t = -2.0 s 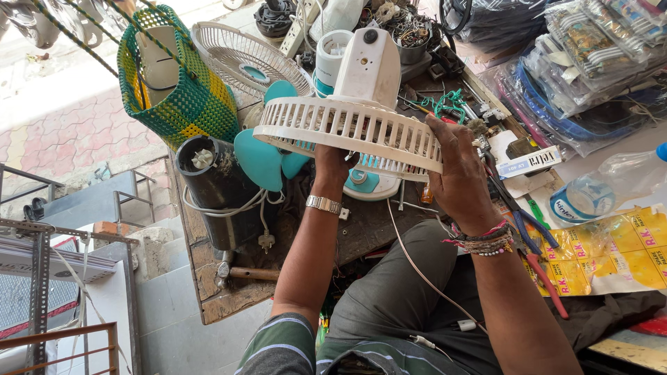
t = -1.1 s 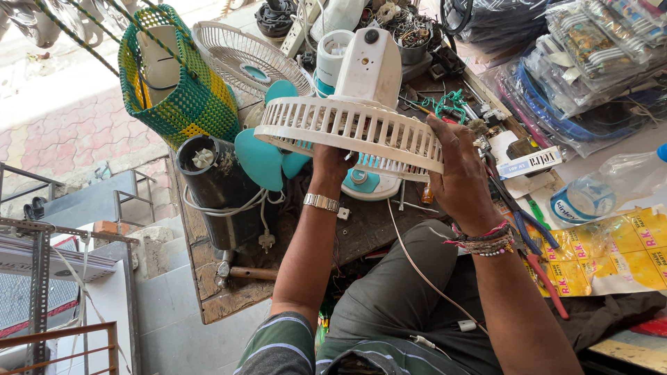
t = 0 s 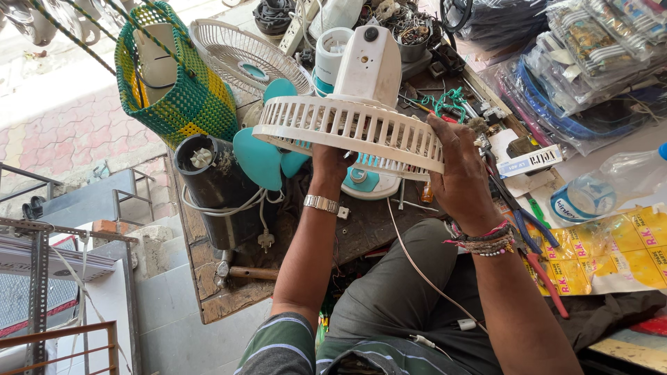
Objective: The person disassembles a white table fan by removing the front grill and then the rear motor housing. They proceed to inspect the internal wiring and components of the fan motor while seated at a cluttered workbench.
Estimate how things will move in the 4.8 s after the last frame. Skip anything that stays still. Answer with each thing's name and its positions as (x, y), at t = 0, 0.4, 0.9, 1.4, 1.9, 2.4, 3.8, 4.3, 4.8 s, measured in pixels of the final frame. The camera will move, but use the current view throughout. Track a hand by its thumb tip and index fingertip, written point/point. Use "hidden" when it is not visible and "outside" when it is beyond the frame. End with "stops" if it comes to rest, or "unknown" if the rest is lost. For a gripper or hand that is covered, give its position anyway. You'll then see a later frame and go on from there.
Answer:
white plastic fan grill: (349, 133) (349, 133) (349, 133) (347, 133) (349, 130) (350, 134) (345, 126) (319, 136) (310, 128)
white table fan body: (368, 71) (368, 71) (368, 71) (368, 71) (368, 71) (368, 71) (373, 67) (377, 83) (371, 81)
left hand: (336, 126)/(341, 125) (335, 128)/(341, 127) (334, 127)/(343, 126) (330, 140)/(336, 142) (326, 184)/(325, 183) (353, 180)/(323, 162) (381, 134)/(338, 104) (324, 132)/(334, 123) (321, 163)/(328, 133)
right hand: (434, 160)/(433, 116) (433, 161)/(432, 117) (435, 162)/(431, 117) (433, 163)/(431, 117) (436, 164)/(436, 116) (415, 216)/(446, 192) (434, 166)/(433, 123) (369, 212)/(392, 163) (408, 67)/(445, 49)

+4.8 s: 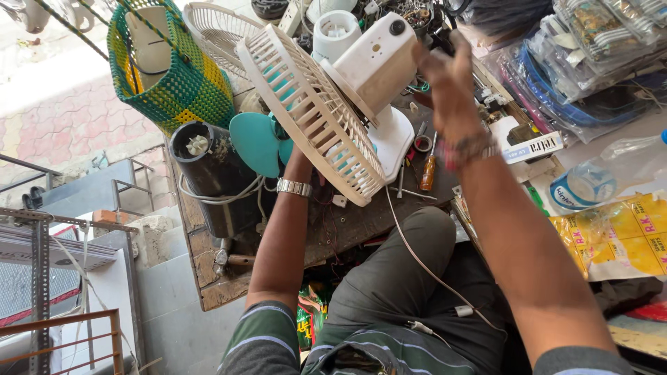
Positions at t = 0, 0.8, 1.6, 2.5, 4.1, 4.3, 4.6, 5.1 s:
white plastic fan grill: (313, 115) (316, 116) (285, 146) (286, 162) (229, 118) (245, 63) (285, 39) (317, 50)
round fan motor with wires: hidden hidden (336, 113) (338, 117) (372, 188) stops
left hand: (322, 150)/(331, 120) (306, 136)/(310, 124) (247, 157)/(250, 144) (246, 172)/(250, 155) (195, 84)/(174, 43) (258, 35)/(250, 6) (296, 49)/(289, 30) (317, 34)/(306, 29)
right hand: (414, 50)/(452, 33) (400, 46)/(411, 28) (414, 79)/(440, 58) (362, 125)/(357, 113) (396, 191)/(380, 172) (394, 189)/(379, 168) (395, 188)/(380, 166) (384, 190)/(378, 168)

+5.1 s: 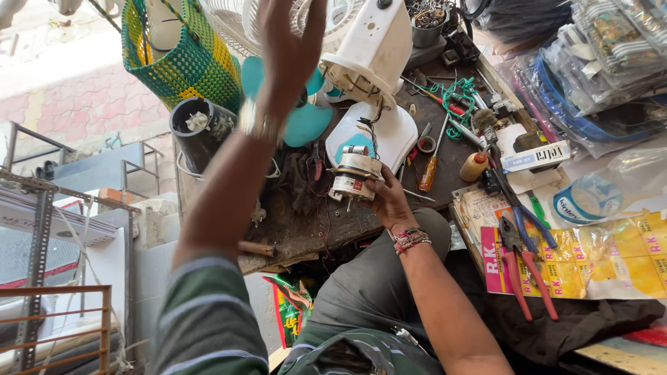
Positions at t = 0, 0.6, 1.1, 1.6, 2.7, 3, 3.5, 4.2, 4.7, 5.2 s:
white table fan body: (370, 50) (370, 50) (370, 50) (360, 47) (358, 46) (355, 47) (354, 53) stops
round fan motor with wires: (355, 175) (354, 177) (357, 179) (365, 165) (366, 144) (373, 141) (376, 142) stops
left hand: (310, 19)/(299, 13) (351, 180)/(341, 157) (332, 95)/(305, 47) (372, 60)/(344, 62) (372, 56)/(342, 61) (359, 74)/(334, 47) (356, 122)/(347, 113) (382, 108)/(387, 104) (380, 104)/(385, 102) (374, 98)/(376, 100)
right hand: (369, 181)/(367, 161) (353, 192)/(366, 161) (354, 191)/(368, 162) (366, 178)/(382, 152) (358, 168)/(381, 134) (361, 163)/(391, 130) stops

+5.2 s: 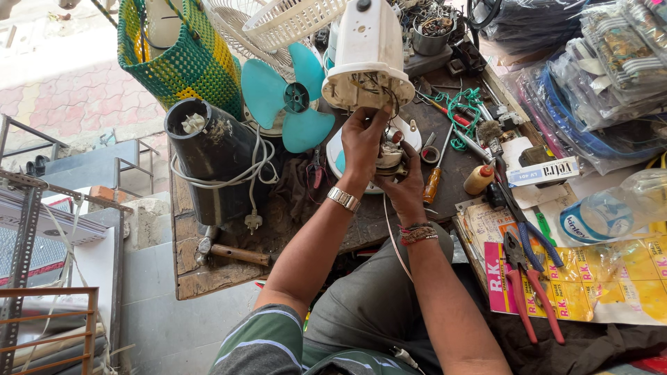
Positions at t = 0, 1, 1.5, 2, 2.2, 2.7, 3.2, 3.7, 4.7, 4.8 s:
left hand: (385, 108)/(388, 109) (379, 113)/(367, 99) (373, 113)/(379, 113) (310, 119)/(311, 109) (303, 121)/(306, 112) (357, 161)/(346, 147) (398, 124)/(384, 114) (396, 125)/(377, 109) (370, 139)/(355, 127) (380, 143)/(369, 132)
right hand: (370, 176)/(399, 141) (377, 171)/(406, 140) (376, 172)/(405, 139) (381, 166)/(410, 137) (381, 166)/(411, 136) (380, 165)/(410, 136) (381, 164)/(408, 135) (371, 173)/(401, 137) stops

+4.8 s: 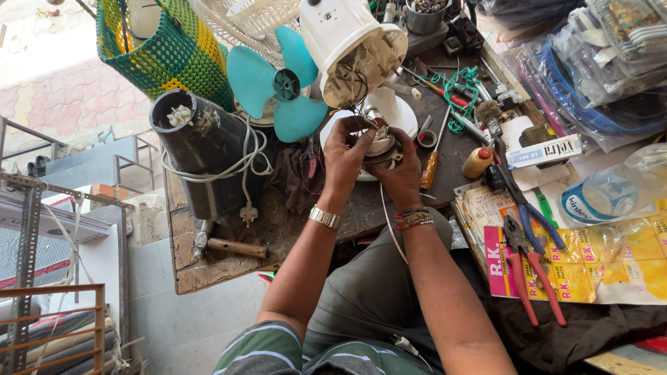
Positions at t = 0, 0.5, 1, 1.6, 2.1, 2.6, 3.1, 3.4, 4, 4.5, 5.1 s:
left hand: (370, 130)/(359, 120) (369, 137)/(359, 127) (361, 126)/(360, 120) (357, 128)/(355, 123) (364, 129)/(368, 118) (361, 130)/(359, 111) (353, 127)/(350, 121) (341, 108)/(347, 110) (359, 116)/(360, 109) (346, 117)/(337, 95) (344, 120)/(344, 116)
right hand: (362, 164)/(390, 128) (379, 156)/(406, 124) (373, 158)/(395, 132) stops

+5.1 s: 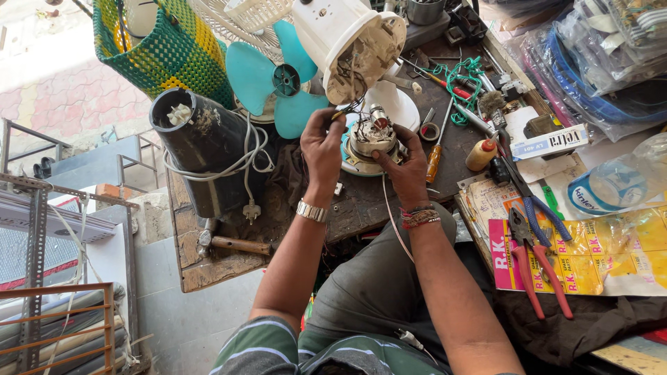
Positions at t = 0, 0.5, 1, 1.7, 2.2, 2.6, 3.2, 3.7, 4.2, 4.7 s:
round fan motor with wires: (371, 138) (375, 138) (380, 138) (369, 126) (367, 127) (366, 130) (368, 118) stops
left hand: (342, 118)/(342, 113) (342, 132)/(345, 132) (348, 127)/(350, 128) (353, 130)/(342, 115) (362, 134)/(340, 111) (359, 138)/(339, 121) (358, 124)/(340, 96) (355, 123)/(336, 101) (359, 96)/(320, 64) (325, 76)/(313, 45)
right hand: (373, 154)/(393, 127) (375, 153)/(395, 127) (370, 154)/(395, 128) (381, 137)/(385, 143) (383, 149)/(400, 135) (373, 156)/(395, 133) (380, 151)/(396, 124) (397, 145)/(407, 132) (387, 145)/(408, 125) (388, 145)/(404, 126)

